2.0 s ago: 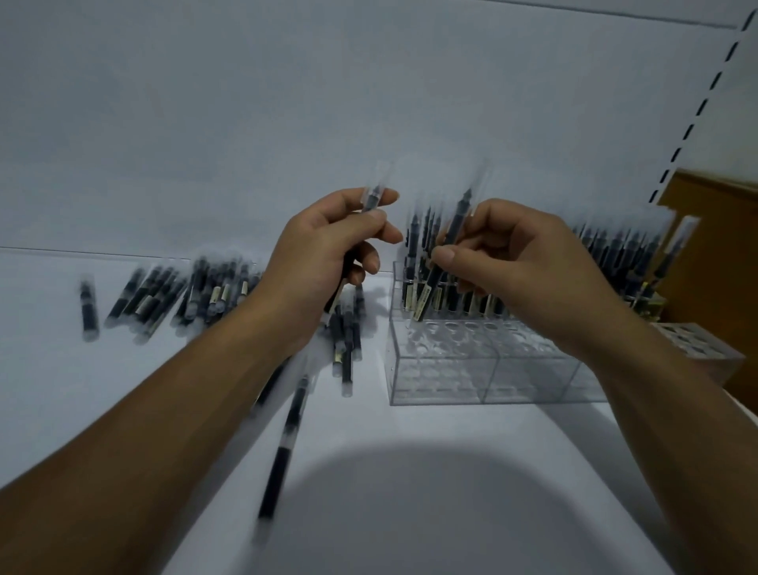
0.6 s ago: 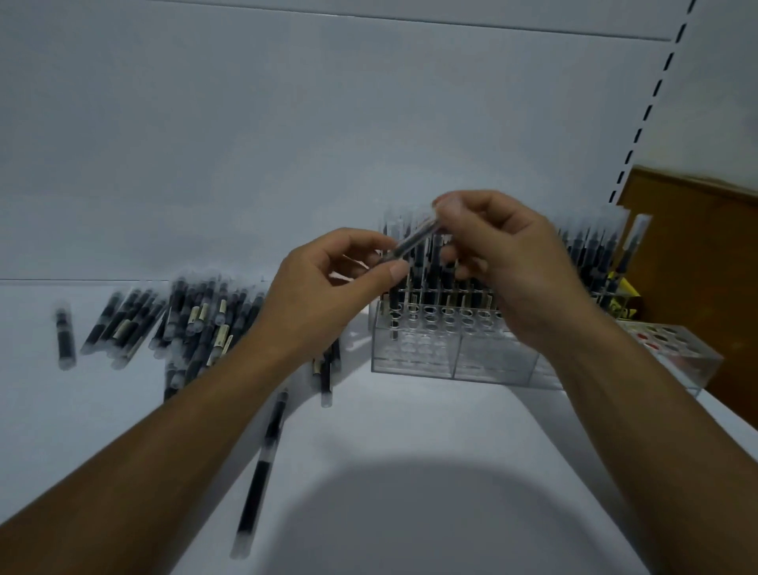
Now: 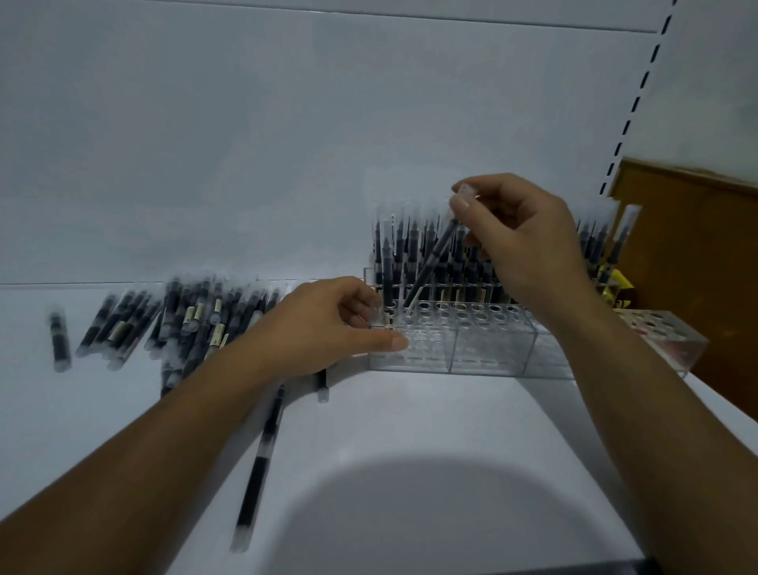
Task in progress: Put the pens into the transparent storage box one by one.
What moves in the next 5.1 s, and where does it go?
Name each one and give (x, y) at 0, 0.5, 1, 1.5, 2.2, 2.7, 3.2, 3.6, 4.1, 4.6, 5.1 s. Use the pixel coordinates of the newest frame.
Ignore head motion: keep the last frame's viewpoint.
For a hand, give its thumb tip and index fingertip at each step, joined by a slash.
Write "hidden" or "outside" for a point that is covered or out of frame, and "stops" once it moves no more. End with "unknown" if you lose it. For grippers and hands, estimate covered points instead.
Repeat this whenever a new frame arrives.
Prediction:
black gel pen: (435, 255) (410, 269) (406, 271) (407, 273) hidden hidden hidden hidden hidden hidden hidden
black gel pen: (261, 460) (261, 460) (261, 460) (261, 460) (261, 460) (266, 419) (260, 427) (257, 415) (311, 396) (519, 223) (432, 268)
black gel pen: hidden hidden hidden hidden hidden hidden (173, 400) (140, 386) (141, 352) (368, 346) (345, 346)
black gel pen: hidden hidden hidden hidden hidden hidden hidden (122, 386) (124, 347) (349, 328) (327, 336)
black gel pen: hidden hidden hidden hidden (198, 425) (205, 411) (229, 379) stops
left hand: (408, 341)/(388, 306) (412, 342)/(385, 310) (410, 340)/(381, 312) (407, 346)/(380, 275) (179, 389)/(135, 369) (214, 428)/(159, 420) (133, 452)/(118, 478) (86, 416)/(92, 430) (105, 403)/(141, 409) (331, 390)/(349, 399) (314, 389)/(343, 393)
right hand: (459, 196)/(456, 186) (406, 219)/(404, 221) (398, 216)/(402, 233) (410, 268)/(419, 275) (254, 419)/(290, 432) (256, 390)/(279, 417) (254, 394)/(277, 421) (249, 385)/(270, 414) (305, 360)/(305, 366) (500, 222)/(508, 222) (426, 270)/(438, 268)

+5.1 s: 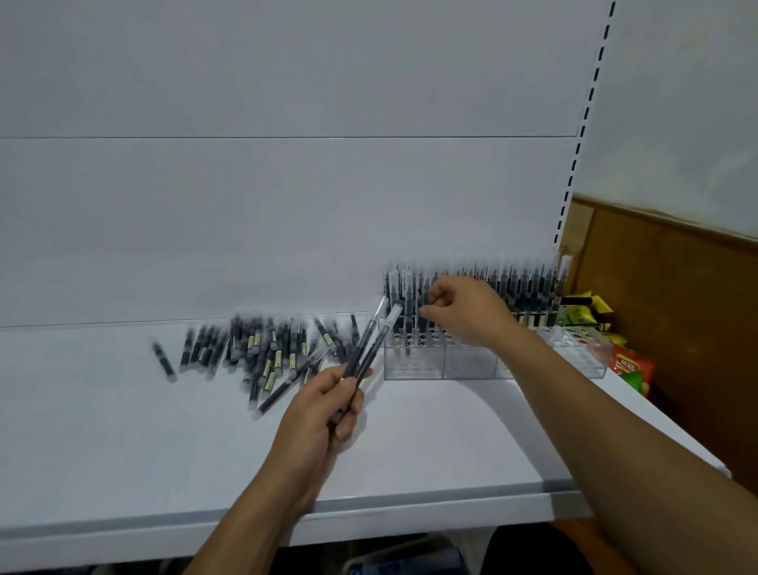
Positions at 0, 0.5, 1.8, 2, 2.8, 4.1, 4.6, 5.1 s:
black gel pen: (370, 356) (377, 357) (444, 288) (437, 315) hidden hidden hidden hidden
black gel pen: (359, 350) (367, 357) (385, 350) (383, 352) (413, 327) (441, 305) hidden hidden
left hand: (352, 383)/(369, 384) (363, 383)/(381, 376) (374, 385)/(390, 372) (374, 384)/(389, 372) (401, 356)/(415, 349) (405, 370)/(404, 324) (351, 364)/(351, 328) (209, 341)/(187, 334)
right hand: (420, 306)/(428, 305) (405, 355)/(400, 362) (442, 281)/(446, 284) (435, 307)/(442, 308) (435, 316)/(433, 308) (436, 298)/(445, 303) (396, 332)/(396, 335) (249, 382)/(269, 343)

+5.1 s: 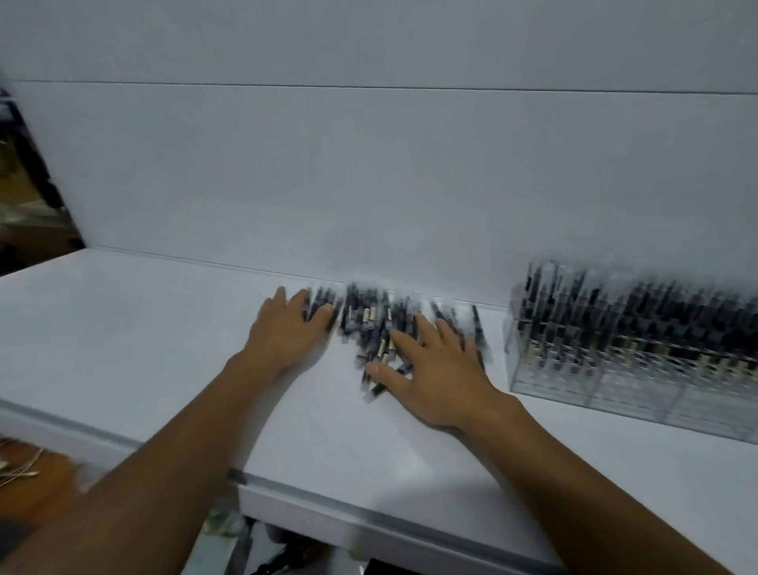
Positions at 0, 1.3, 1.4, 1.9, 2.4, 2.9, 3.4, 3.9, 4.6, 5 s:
black gel pen: hidden (406, 328) (407, 327) (421, 325) (620, 341) (675, 295) (649, 305) (628, 334) hidden hidden
black gel pen: hidden (294, 326) (297, 322) (323, 282) (505, 295) (594, 329) (596, 330) (593, 330) (667, 324) (686, 310)
black gel pen: hidden hidden hidden hidden (476, 358) (550, 381) (550, 384) (544, 384) (622, 390) (609, 391)
left hand: (328, 306)/(308, 294) (282, 346)/(276, 338) (279, 333)/(277, 339) (313, 291)/(317, 312) (494, 325)/(500, 357) (562, 364)/(595, 388) (565, 366)/(580, 402) (563, 369)/(591, 372) (636, 376)/(642, 404) (616, 388)/(636, 395)
right hand: (367, 364)/(387, 322) (409, 330)/(401, 316) (410, 331)/(400, 321) (416, 323)/(419, 320) (615, 313)/(624, 309) (674, 282)/(692, 278) (646, 294)/(661, 289) (615, 332)/(635, 333) (688, 304)/(676, 316) (703, 288)/(702, 293)

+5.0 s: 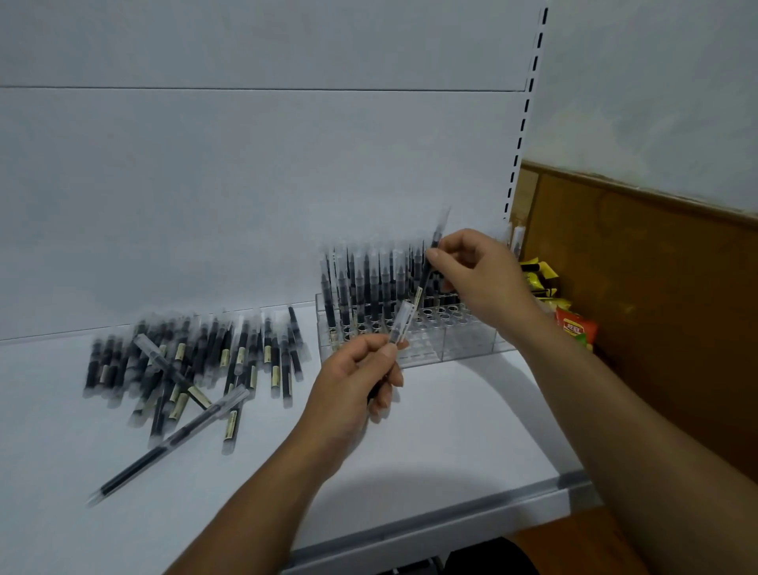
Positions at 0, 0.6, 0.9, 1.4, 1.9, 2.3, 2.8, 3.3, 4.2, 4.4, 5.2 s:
black gel pen: (428, 268) (418, 293) hidden hidden hidden hidden hidden hidden hidden hidden hidden
black gel pen: (390, 352) (386, 354) (391, 342) (455, 254) (440, 259) (430, 292) hidden hidden hidden hidden hidden
black gel pen: (172, 443) (172, 443) (172, 443) (172, 443) (172, 443) (172, 443) (172, 443) (183, 431) (69, 398) (96, 391) (90, 382)
black gel pen: (174, 372) (174, 372) (174, 372) (174, 372) (174, 372) (174, 372) (174, 372) (174, 372) (182, 360) (187, 348) (185, 318)
black gel pen: hidden hidden hidden hidden hidden hidden hidden hidden (132, 407) (132, 407) (137, 360)
left hand: (389, 349)/(404, 350) (393, 353)/(395, 325) (397, 354)/(400, 325) (391, 366)/(389, 325) (382, 373)/(385, 327) (383, 370)/(385, 322) (336, 365)/(340, 329) (175, 440)/(182, 406) (46, 421)/(64, 397) (123, 391)/(98, 400) (107, 383)/(93, 400)
right hand: (431, 248)/(435, 252) (416, 300)/(418, 291) (401, 315)/(400, 326) (465, 225)/(467, 231) (440, 231)/(448, 237) (421, 281)/(433, 286) (398, 308)/(408, 313) (204, 387)/(218, 383) (190, 371)/(193, 375) (189, 367)/(184, 360) (185, 355)/(178, 333)

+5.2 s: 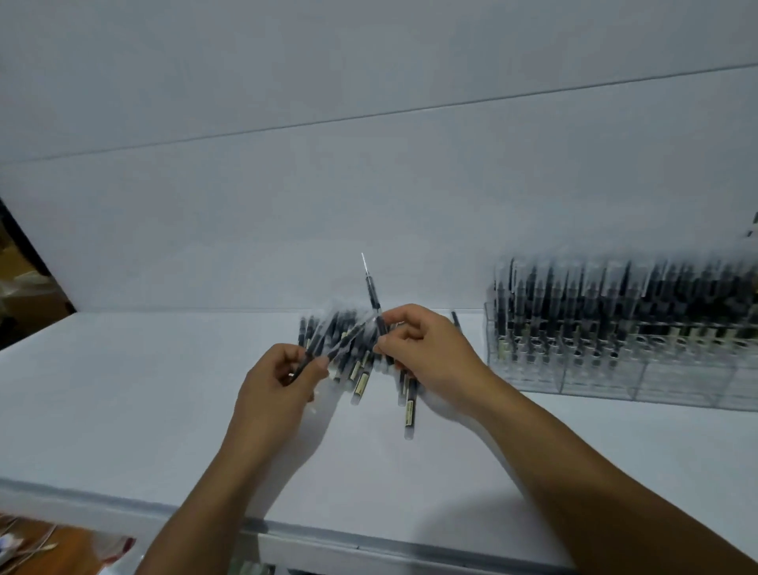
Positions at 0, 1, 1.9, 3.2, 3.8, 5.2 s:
black gel pen: (311, 351) (571, 334) (600, 338) (604, 332) (605, 348) (723, 293)
black gel pen: (378, 311) (697, 271) (663, 274) hidden hidden hidden
black gel pen: (347, 340) (636, 305) (669, 324) (663, 322) (699, 295) hidden
left hand: (325, 354)/(314, 365) (610, 332)/(606, 337) (637, 350)/(633, 352) (635, 347)/(633, 352) (622, 347)/(646, 340) (632, 395)/(631, 347)
right hand: (378, 343)/(375, 323) (685, 278)/(686, 273) (652, 292)/(659, 289) (682, 314)/(661, 313) (691, 282)/(697, 280) (734, 267)/(740, 265)

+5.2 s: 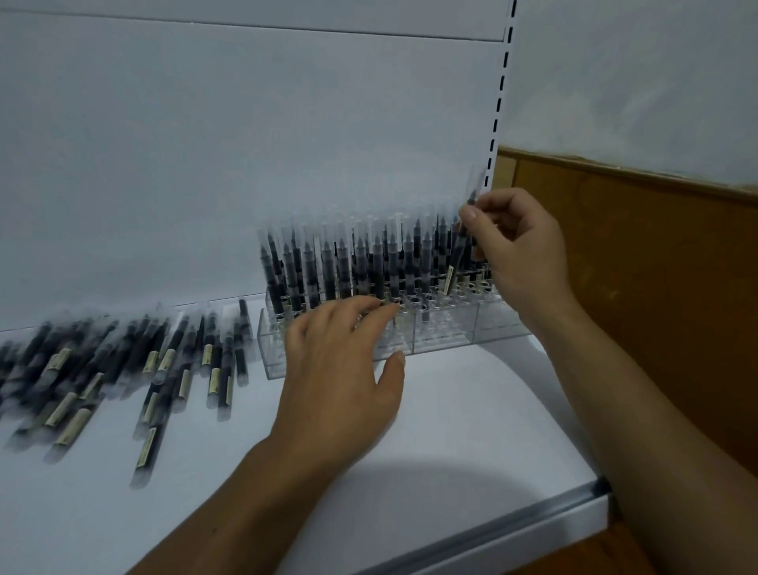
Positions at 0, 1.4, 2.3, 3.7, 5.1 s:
black gel pen: hidden hidden hidden (100, 359) (474, 221)
pair of black gel pens: hidden hidden outside (10, 371) (422, 301)
left hand: (401, 349)/(400, 301) (260, 365)/(268, 324) (81, 407)/(80, 368) (32, 363)/(40, 378) (427, 311)/(428, 293)
right hand: (466, 211)/(470, 209) (364, 294)/(358, 296) (66, 430)/(116, 422) (111, 401)/(110, 395) (463, 229)/(467, 224)

